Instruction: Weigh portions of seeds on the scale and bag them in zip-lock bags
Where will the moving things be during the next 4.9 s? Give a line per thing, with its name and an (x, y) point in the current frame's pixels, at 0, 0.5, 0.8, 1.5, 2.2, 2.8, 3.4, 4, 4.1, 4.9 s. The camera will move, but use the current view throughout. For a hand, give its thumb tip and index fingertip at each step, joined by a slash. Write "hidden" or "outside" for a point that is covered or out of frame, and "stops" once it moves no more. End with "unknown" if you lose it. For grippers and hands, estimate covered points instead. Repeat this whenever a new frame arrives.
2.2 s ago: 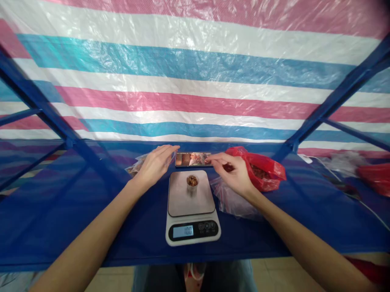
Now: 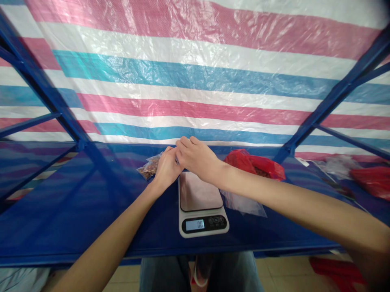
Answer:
small clear plastic cup: (210, 154) (219, 149) (218, 168) hidden hidden hidden hidden (219, 173) stops
small clear zip-lock bag: (182, 162) (181, 161) (186, 164) (201, 169) (206, 170) (208, 179) (209, 174) (205, 153) (204, 153) (157, 158)
left hand: (183, 159)/(184, 158) (190, 156)/(192, 149) (192, 151)/(186, 152) (201, 155)/(196, 160) (201, 156)/(200, 162) (210, 169)/(208, 177) (206, 166)/(207, 169) (206, 136)/(203, 142) (206, 136)/(203, 140) (160, 140)/(158, 149)
right hand: (182, 154)/(181, 158) (215, 148)/(213, 139) (215, 172)/(219, 170) (203, 157)/(198, 164) (214, 159)/(210, 167) (210, 168)/(211, 178) (208, 166)/(209, 173) (205, 137)/(204, 146) (206, 138)/(202, 145) (254, 162)/(258, 169)

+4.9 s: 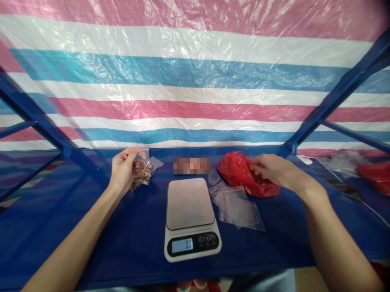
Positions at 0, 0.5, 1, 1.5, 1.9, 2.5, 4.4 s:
small clear zip-lock bag: (141, 168) (136, 169) (146, 170) (145, 170) (149, 169) stops
left hand: (143, 148)/(142, 157) (138, 150)/(133, 159) (146, 162)/(147, 149) (143, 159)/(148, 153) (143, 159)/(148, 155) (143, 161)/(151, 159) (145, 161)/(151, 157)
right hand: (251, 166)/(255, 174) (251, 168)/(237, 165) (245, 167)/(233, 163) (244, 166)/(231, 162) (242, 165)/(230, 161) (239, 168)/(227, 161) (239, 163)/(228, 158)

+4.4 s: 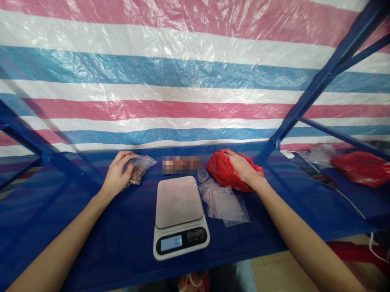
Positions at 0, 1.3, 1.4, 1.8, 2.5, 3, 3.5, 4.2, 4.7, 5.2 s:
right hand: (227, 160)/(217, 156) (235, 152)/(232, 152) (228, 154)/(226, 154) (205, 172)/(202, 175) (223, 187)/(224, 189) (212, 169)/(212, 170) (208, 175)/(208, 177) (212, 163)/(205, 160) (241, 170)/(233, 165) unknown

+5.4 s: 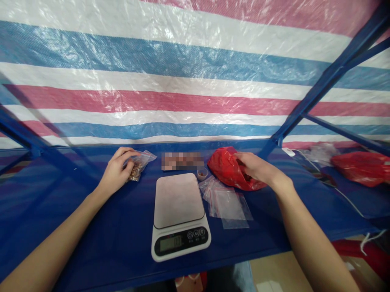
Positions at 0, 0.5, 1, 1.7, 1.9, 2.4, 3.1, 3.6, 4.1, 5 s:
right hand: (242, 169)/(231, 166) (232, 156)/(232, 156) (204, 171)/(201, 174) (200, 170)/(197, 174) (200, 169)/(197, 174) (232, 156)/(224, 159) (232, 163)/(222, 165) (238, 158)/(234, 164) (235, 150)/(232, 153) (199, 169)/(198, 175)

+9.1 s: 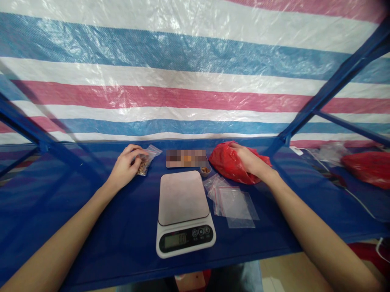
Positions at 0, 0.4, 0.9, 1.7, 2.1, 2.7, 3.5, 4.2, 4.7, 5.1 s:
right hand: (228, 159)/(219, 155) (234, 158)/(227, 159) (241, 148)/(234, 152) (202, 168)/(200, 170) (202, 168)/(199, 170) (236, 163)/(224, 159) (234, 160)/(220, 156) (237, 153)/(233, 155) (208, 163)/(207, 165) (216, 154)/(212, 152)

